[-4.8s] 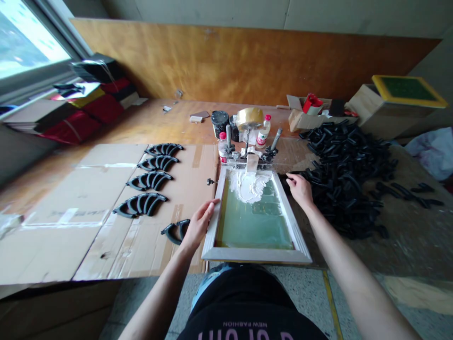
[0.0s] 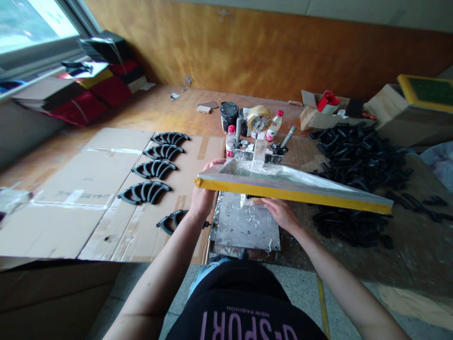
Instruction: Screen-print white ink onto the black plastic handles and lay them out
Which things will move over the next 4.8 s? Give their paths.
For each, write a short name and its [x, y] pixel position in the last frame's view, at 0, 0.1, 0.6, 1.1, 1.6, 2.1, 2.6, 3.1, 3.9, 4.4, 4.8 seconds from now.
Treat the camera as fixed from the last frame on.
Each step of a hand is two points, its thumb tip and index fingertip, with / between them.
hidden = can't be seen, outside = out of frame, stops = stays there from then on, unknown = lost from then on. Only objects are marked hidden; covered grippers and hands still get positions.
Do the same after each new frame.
screen printing frame: [275, 182] [266, 196] [253, 208] [253, 208] [254, 210] [276, 181] [269, 169] [269, 169] [276, 174] [253, 209] [252, 209]
small wooden squeegee: [259, 153] [259, 153] [258, 171] [255, 198] [254, 183] [264, 151] [264, 151] [264, 151] [264, 151] [262, 165] [257, 199]
curved black plastic handle: [253, 197] hidden hidden hidden hidden [254, 195] [222, 213] [161, 231] stops
left hand: [219, 171]/[224, 165] [212, 177]/[223, 179] [224, 208]/[221, 199] [223, 208]/[222, 200] [223, 206]/[221, 198] [210, 164]/[222, 163] [216, 213]/[223, 220] [164, 234]/[166, 243] [214, 161]/[225, 163] [222, 209]/[219, 199] [222, 209]/[221, 202]

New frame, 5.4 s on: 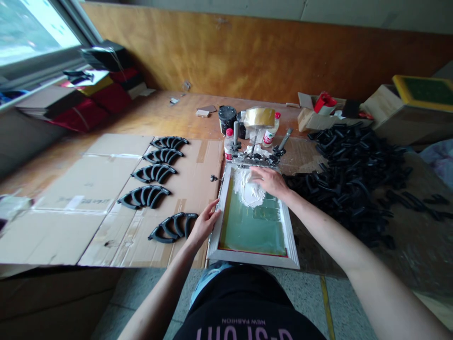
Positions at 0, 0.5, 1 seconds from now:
screen printing frame: [254, 212] [281, 167] [276, 161]
small wooden squeegee: [256, 174] [259, 150] hidden
curved black plastic handle: hidden [256, 196] [217, 220]
left hand: [221, 210]/[219, 202] [207, 161]/[222, 162] [214, 222]/[223, 226]
right hand: [255, 182]/[251, 172] [275, 189]/[274, 185] [225, 229]/[222, 224]

